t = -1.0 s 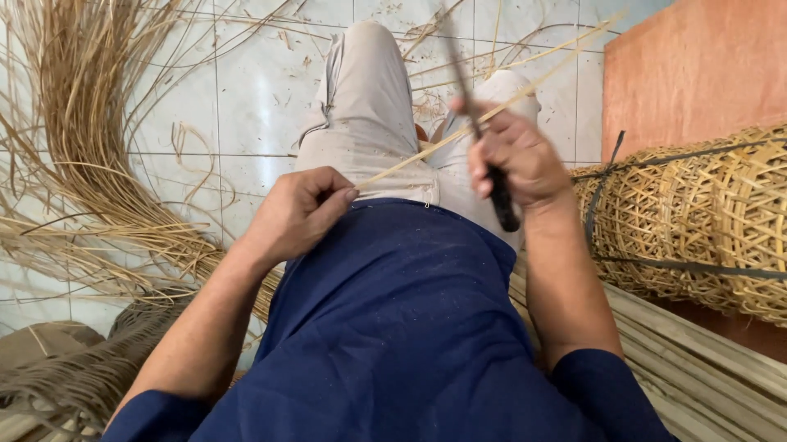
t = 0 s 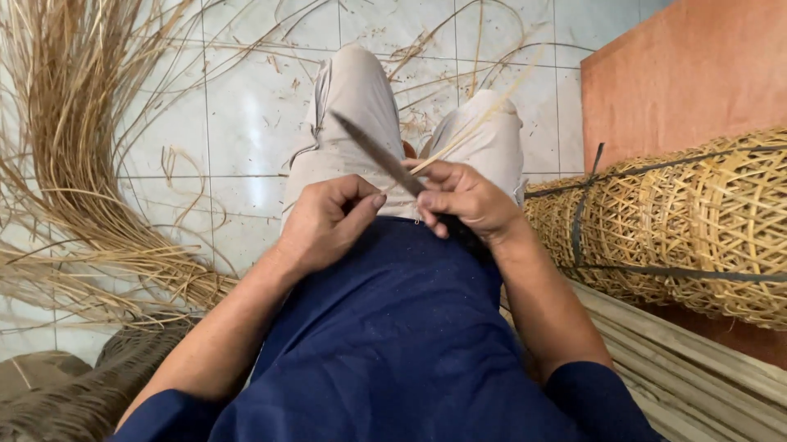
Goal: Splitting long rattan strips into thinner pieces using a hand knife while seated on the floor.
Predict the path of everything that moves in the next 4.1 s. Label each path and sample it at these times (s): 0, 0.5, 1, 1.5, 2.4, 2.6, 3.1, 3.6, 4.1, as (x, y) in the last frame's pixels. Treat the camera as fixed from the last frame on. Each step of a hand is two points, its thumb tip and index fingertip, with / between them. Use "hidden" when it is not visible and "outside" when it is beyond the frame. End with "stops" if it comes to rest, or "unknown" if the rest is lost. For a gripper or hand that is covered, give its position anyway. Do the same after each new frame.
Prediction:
black-handled knife: (406, 179) (525, 120) (450, 155) (512, 152) (438, 168) (461, 170) (470, 178) (429, 176) (562, 154)
thin pale rattan strip: (465, 133) (488, 131) (467, 129) (385, 114) (462, 84) (424, 164) (410, 61) (478, 139) (415, 222)
left hand: (378, 198)/(379, 202) (355, 225)/(358, 230) (364, 233)/(367, 237) (299, 226)/(303, 233) (436, 161)/(467, 136) (427, 162)/(426, 159) (368, 158)/(379, 172) (411, 191)/(407, 191) (360, 242)/(356, 250)
right hand: (420, 202)/(399, 164) (520, 131)/(507, 85) (462, 182)/(453, 140) (502, 172)/(494, 144) (442, 226)/(434, 213) (464, 207)/(436, 192) (477, 214)/(450, 176) (433, 204)/(420, 146) (555, 142)/(558, 106)

